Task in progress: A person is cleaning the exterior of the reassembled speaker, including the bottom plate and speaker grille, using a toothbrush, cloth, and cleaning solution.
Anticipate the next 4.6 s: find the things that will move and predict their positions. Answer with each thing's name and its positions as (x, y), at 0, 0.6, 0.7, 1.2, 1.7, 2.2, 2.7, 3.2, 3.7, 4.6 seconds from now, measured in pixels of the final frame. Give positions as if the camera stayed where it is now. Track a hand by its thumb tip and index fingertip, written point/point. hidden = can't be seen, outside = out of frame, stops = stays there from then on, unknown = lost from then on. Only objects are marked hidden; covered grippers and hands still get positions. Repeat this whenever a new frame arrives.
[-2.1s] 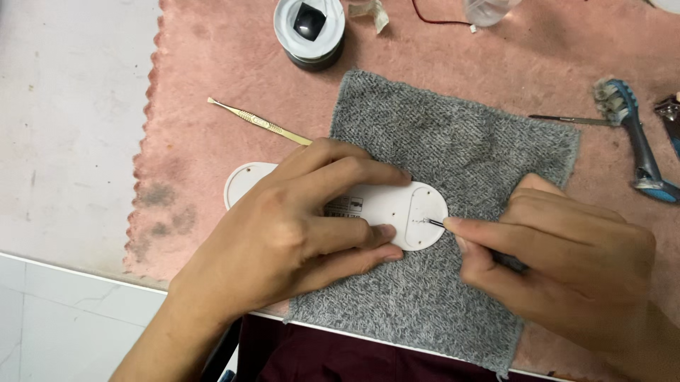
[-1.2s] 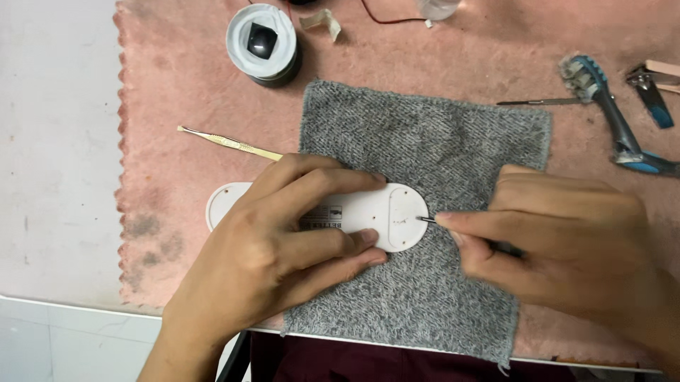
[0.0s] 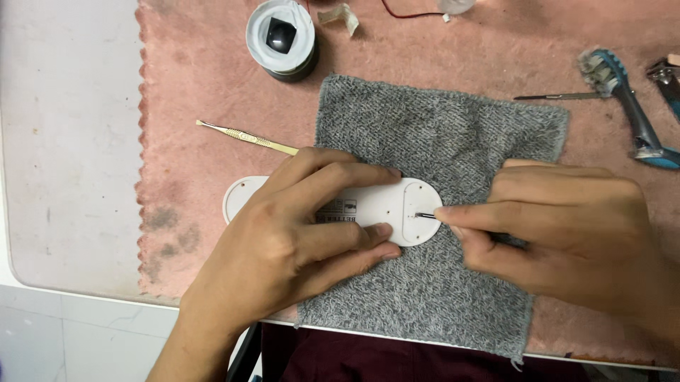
silver precision screwdriver: (499, 236) (517, 229) (518, 231) (517, 227) (568, 180) (521, 158) (531, 181) (526, 179) (516, 181) (508, 174)
left hand: (395, 253)/(379, 236) (393, 254)/(379, 234) (397, 254)/(374, 237) (393, 254)/(362, 240) (395, 258)/(372, 240) (390, 259)/(371, 239) (387, 253)/(360, 238) (386, 250)/(356, 238) (387, 250)/(365, 236) (388, 248)/(372, 233)
right hand: (453, 212)/(440, 217) (479, 202)/(448, 206) (488, 202)/(457, 206) (484, 208)/(445, 205) (517, 180)/(495, 148) (508, 163)/(490, 159) (503, 172)/(532, 177) (505, 170)/(550, 134) (493, 170)/(544, 153) (483, 169)/(532, 143)

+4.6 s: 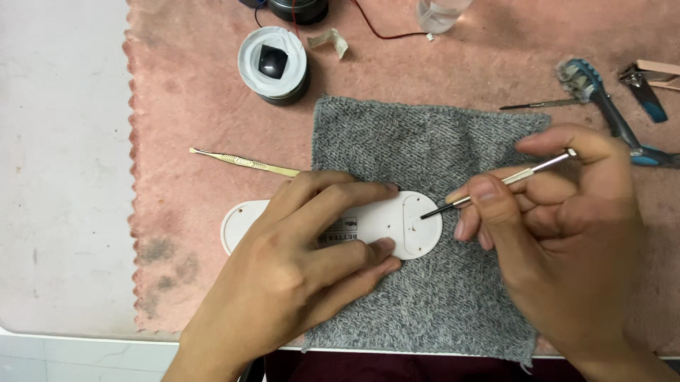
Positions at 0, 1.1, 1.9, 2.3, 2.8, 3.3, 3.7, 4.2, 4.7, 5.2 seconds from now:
silver precision screwdriver: (503, 183) (497, 181) (426, 131) (420, 133) (420, 143) (418, 140) (413, 154) (417, 144) stops
right hand: (478, 179)/(522, 151) (475, 177)/(513, 150) (413, 148)/(396, 47) (407, 154)/(387, 66) (404, 164)/(384, 98) (402, 163)/(389, 95) (397, 178)/(381, 112) (401, 167)/(385, 99) (401, 169)/(381, 109) (399, 168)/(378, 97)

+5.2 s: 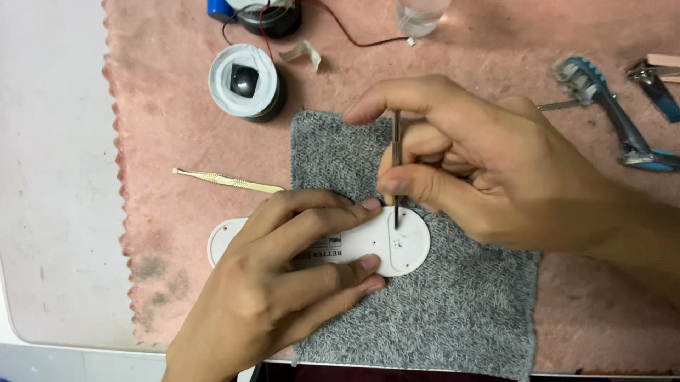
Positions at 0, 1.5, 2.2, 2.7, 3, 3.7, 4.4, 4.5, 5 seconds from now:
white oval speaker bottom plate: (323, 246) (315, 248) (313, 247) stops
silver precision screwdriver: (397, 159) (398, 169) (399, 158) (405, 148) (398, 167) (404, 164) (497, 178) (479, 189) (473, 199)
left hand: (379, 289)/(373, 264) (372, 291)/(369, 264) (370, 292)/(365, 262) (367, 289)/(359, 267) (366, 290)/(360, 267) (370, 291)/(359, 267) (367, 293)/(362, 270) stops
right hand: (380, 184)/(351, 112) (383, 193)/(356, 131) (389, 182)/(366, 121) (388, 167)/(378, 98) (388, 185)/(371, 122) (389, 188)/(368, 123) (474, 173)/(516, 149) (460, 186)/(476, 182) (453, 201)/(493, 167)

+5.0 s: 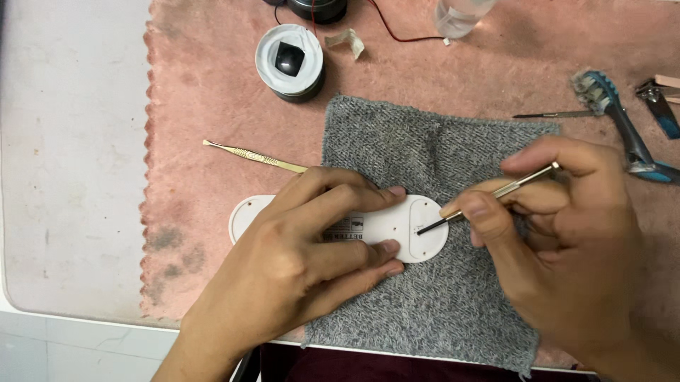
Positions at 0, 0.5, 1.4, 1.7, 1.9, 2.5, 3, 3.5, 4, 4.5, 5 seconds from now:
white oval speaker bottom plate: (341, 229) (341, 230) (342, 230) (341, 231) (342, 232) (338, 264) (359, 247) (355, 236) (361, 236) stops
silver precision screwdriver: (493, 196) (494, 189) (498, 186) (503, 187) (492, 191) (523, 243) (486, 265) (466, 276) stops
left hand: (397, 272)/(393, 250) (399, 273)/(388, 254) (399, 274)/(383, 257) (400, 277)/(387, 258) (401, 278)/(388, 259) (417, 275)/(374, 260) (425, 262)/(389, 248) (421, 249)/(386, 230) (421, 245)/(389, 234) (417, 246)/(389, 228) (424, 247)/(395, 232)
right hand: (474, 197)/(513, 168) (476, 189)/(510, 172) (478, 180)/(516, 163) (486, 178)/(520, 163) (476, 188)/(511, 170) (521, 264)/(553, 221) (463, 250)/(449, 236) (443, 239)/(433, 231) (444, 241)/(433, 228) (444, 234)/(430, 217) (444, 228)/(432, 214)

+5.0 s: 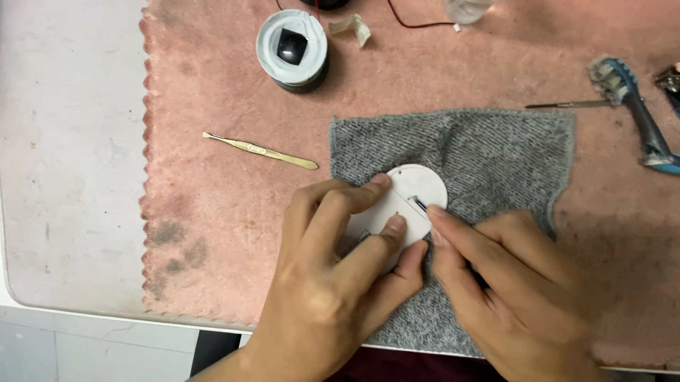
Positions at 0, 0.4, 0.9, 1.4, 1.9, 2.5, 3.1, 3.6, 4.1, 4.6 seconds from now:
white oval speaker bottom plate: (363, 229) (358, 234) (352, 240) (356, 253) (370, 270) (369, 298) (357, 285) (357, 285) (357, 285) (351, 277)
silver precision screwdriver: (472, 272) (482, 288) (479, 299) outside hidden hidden hidden hidden outside (619, 257)
gray knitted cloth: (446, 231) (446, 231) (446, 231) (446, 231) (446, 231) (446, 231) (446, 231) (446, 231) (446, 231) (438, 260)
left hand: (425, 243)/(395, 227) (423, 247)/(396, 232) (424, 252)/(392, 237) (426, 268)/(402, 247) (420, 278)/(403, 254) (411, 192)/(405, 200) (349, 27)/(353, 79) unknown
right hand: (447, 222)/(434, 208) (452, 222)/(438, 212) (443, 222)/(437, 207) (442, 229)/(434, 210) (457, 227)/(446, 200) (474, 239)/(453, 205) (531, 255)/(502, 221) (566, 290)/(542, 254) (580, 213)/(567, 167) (346, 155)/(319, 82)

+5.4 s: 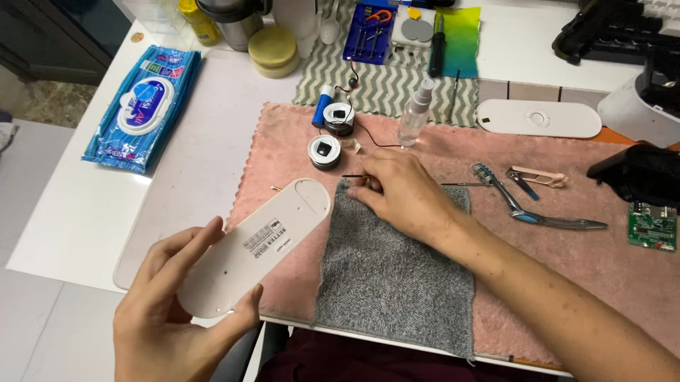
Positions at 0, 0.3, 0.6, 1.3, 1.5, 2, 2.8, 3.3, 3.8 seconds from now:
white oval speaker bottom plate: (255, 247) (354, 276) (414, 259) (412, 250) (412, 252) (404, 262) (406, 258) (401, 242) (402, 242)
silver precision screwdriver: (370, 177) (412, 161) (564, 251) (554, 257) stops
blue and gray toothbrush: (527, 215) (527, 215) (527, 215) (535, 199) (484, 229) (445, 211) (482, 197) (547, 194) (592, 170)
left hand: (260, 290)/(217, 220) (340, 321)/(321, 245) (397, 295)/(396, 221) (385, 279)/(384, 212) (384, 282)/(387, 218) (379, 290)/(389, 222) (369, 289)/(377, 224) (359, 274)/(358, 209) (371, 277)/(365, 213)
right hand: (347, 194)/(369, 195) (389, 181)/(386, 142) (545, 250)/(542, 228) (513, 231)/(534, 222) (442, 253)/(450, 233) (391, 241)/(378, 222) (435, 233)/(425, 217) (491, 215)/(488, 204) (543, 191)/(538, 176)

